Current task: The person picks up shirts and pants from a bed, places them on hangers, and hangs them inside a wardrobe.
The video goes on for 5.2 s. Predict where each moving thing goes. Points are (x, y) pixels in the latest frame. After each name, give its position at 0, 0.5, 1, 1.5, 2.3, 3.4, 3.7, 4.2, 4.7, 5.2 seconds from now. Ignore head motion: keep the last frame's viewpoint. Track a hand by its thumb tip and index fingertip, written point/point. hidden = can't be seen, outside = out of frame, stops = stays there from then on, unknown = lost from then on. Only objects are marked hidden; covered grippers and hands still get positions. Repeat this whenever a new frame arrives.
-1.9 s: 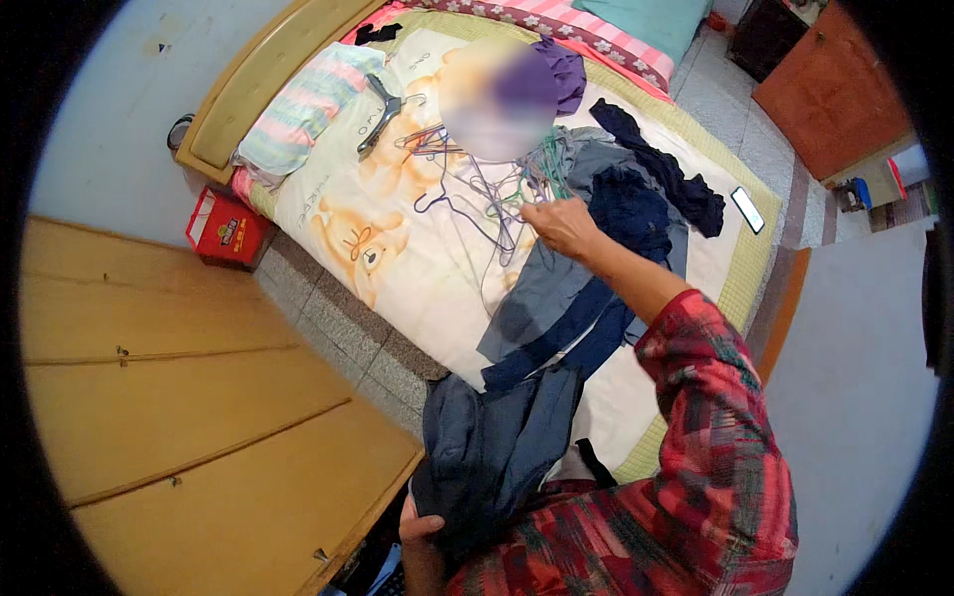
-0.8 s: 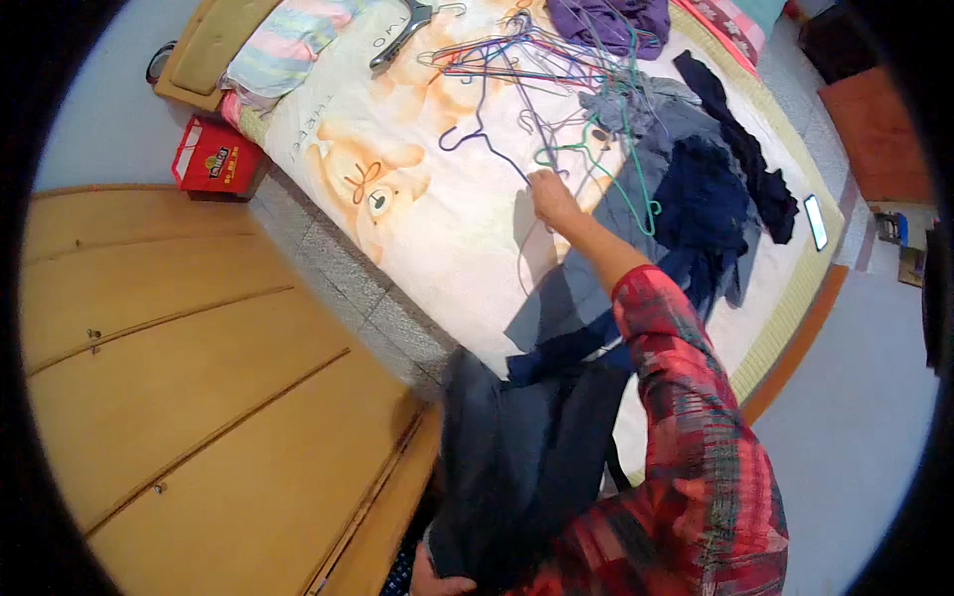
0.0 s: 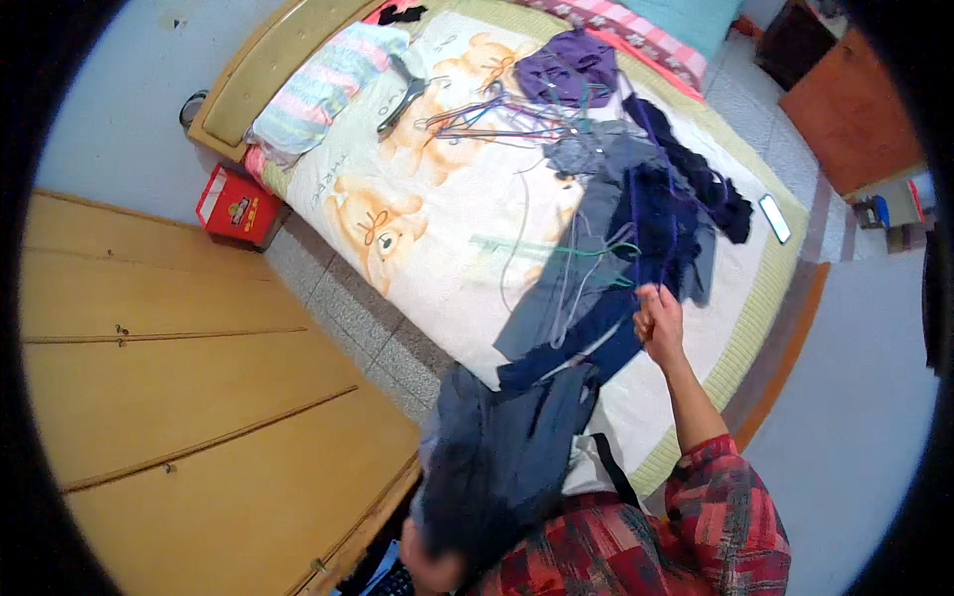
dark gray two-tone jacket: (495, 462) (512, 537) (538, 540) (531, 571) (531, 571) (515, 585) outside hidden hidden hidden
dark purple hanger: (648, 201) (857, 253) (899, 301) hidden (819, 343) outside outside hidden outside outside
green wire hanger: (563, 256) (713, 364) (688, 284) (713, 430) (602, 334) (523, 262) stops
pale lavender wire hanger: (577, 280) (659, 294) stops
left hand: (458, 538)/(419, 500) (466, 590)/(424, 535) (491, 575)/(465, 547) (602, 502)/(546, 461) (635, 425)/(629, 410) (470, 554)/(447, 536) outside outside unknown
right hand: (649, 282)/(636, 286) (834, 186)/(800, 154) (868, 213)/(844, 180) unknown

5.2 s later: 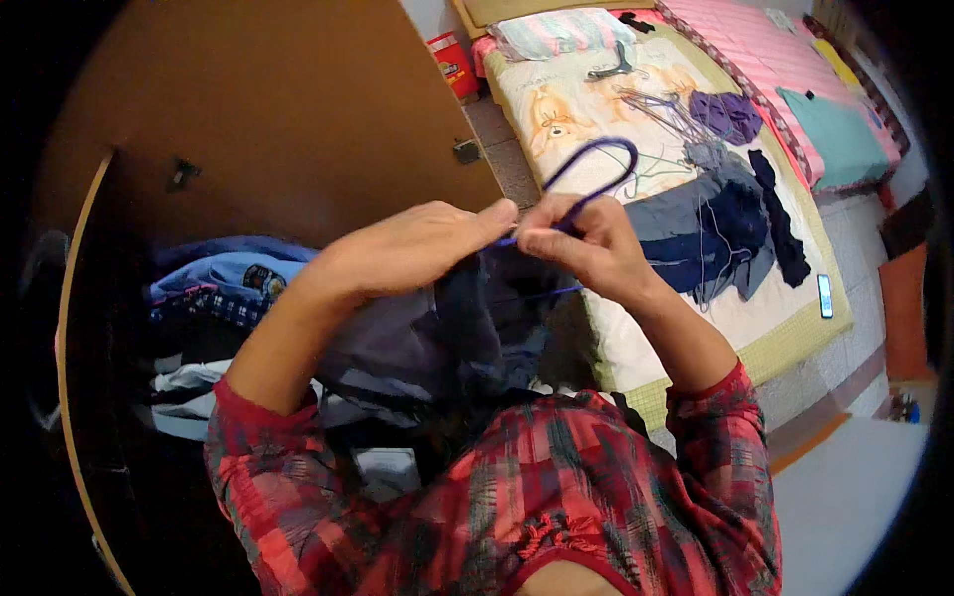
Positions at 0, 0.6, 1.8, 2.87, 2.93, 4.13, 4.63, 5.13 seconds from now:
dark gray two-tone jacket: (440, 335) (399, 303) (491, 306) (498, 230) (495, 235) (460, 188) (460, 207) (443, 296)
dark purple hanger: (529, 238) (450, 185) (437, 243) (335, 183) (348, 185) (184, 226) (207, 245) (292, 226)
left hand: (509, 226)/(504, 237) (340, 223)/(359, 187) (306, 276)/(318, 232) (310, 253)/(295, 219) (315, 266)/(300, 230) (218, 284)/(199, 263) (245, 285)/(223, 259) (262, 284)/(249, 254)
right hand: (531, 237)/(532, 243) (655, 211)/(662, 200) (619, 242)/(615, 231) (544, 309)/(532, 282) (543, 312)/(531, 289) (668, 86)/(679, 92) (701, 131)/(692, 86) (607, 242)/(606, 236)

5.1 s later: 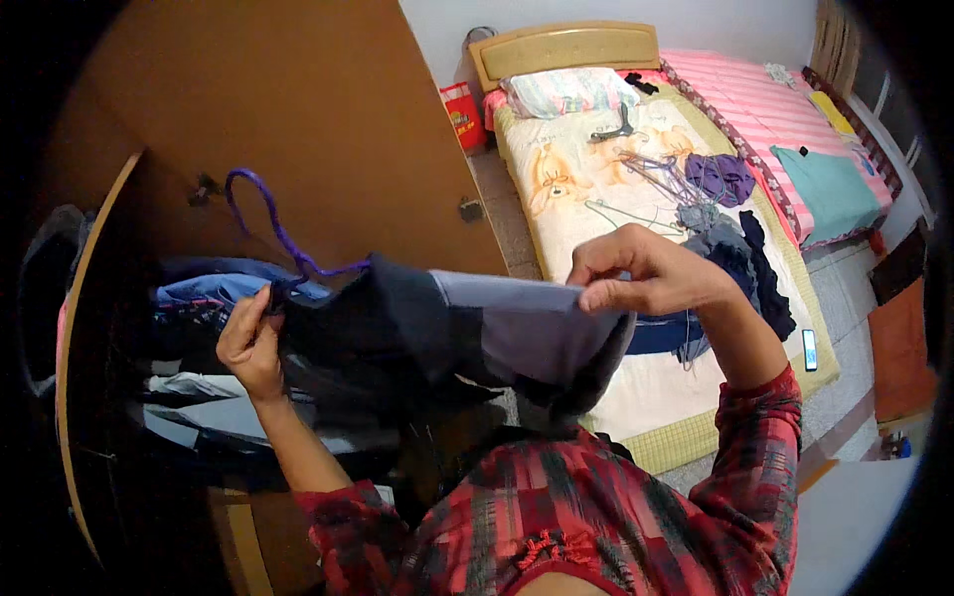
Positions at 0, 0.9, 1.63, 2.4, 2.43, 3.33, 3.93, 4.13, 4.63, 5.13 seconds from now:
dark gray two-tone jacket: (447, 350) (479, 330) (465, 361) (468, 347) (470, 345) (498, 322) (410, 392) (379, 430) (277, 511) (234, 517)
dark purple hanger: (313, 271) (541, 188) (527, 253) (477, 239) (475, 243) (473, 217) (390, 311) (343, 369) (206, 489) hidden
left hand: (273, 316)/(266, 287) (334, 315)/(346, 306) (320, 331)/(318, 350) (372, 328)/(346, 303) (367, 324)/(343, 300) (379, 317)/(370, 308) (312, 417)/(301, 411) (302, 467)/(291, 464) (222, 538)/(211, 535) (180, 514)/(169, 512)
right hand: (586, 310)/(586, 304) (623, 206)/(641, 209) (604, 260)/(595, 251) (561, 264)/(545, 259) (560, 264)/(545, 260) (570, 200)/(567, 199) (478, 272)/(493, 263) (470, 317)/(471, 303) (264, 443)/(274, 442) (189, 486)/(202, 489)

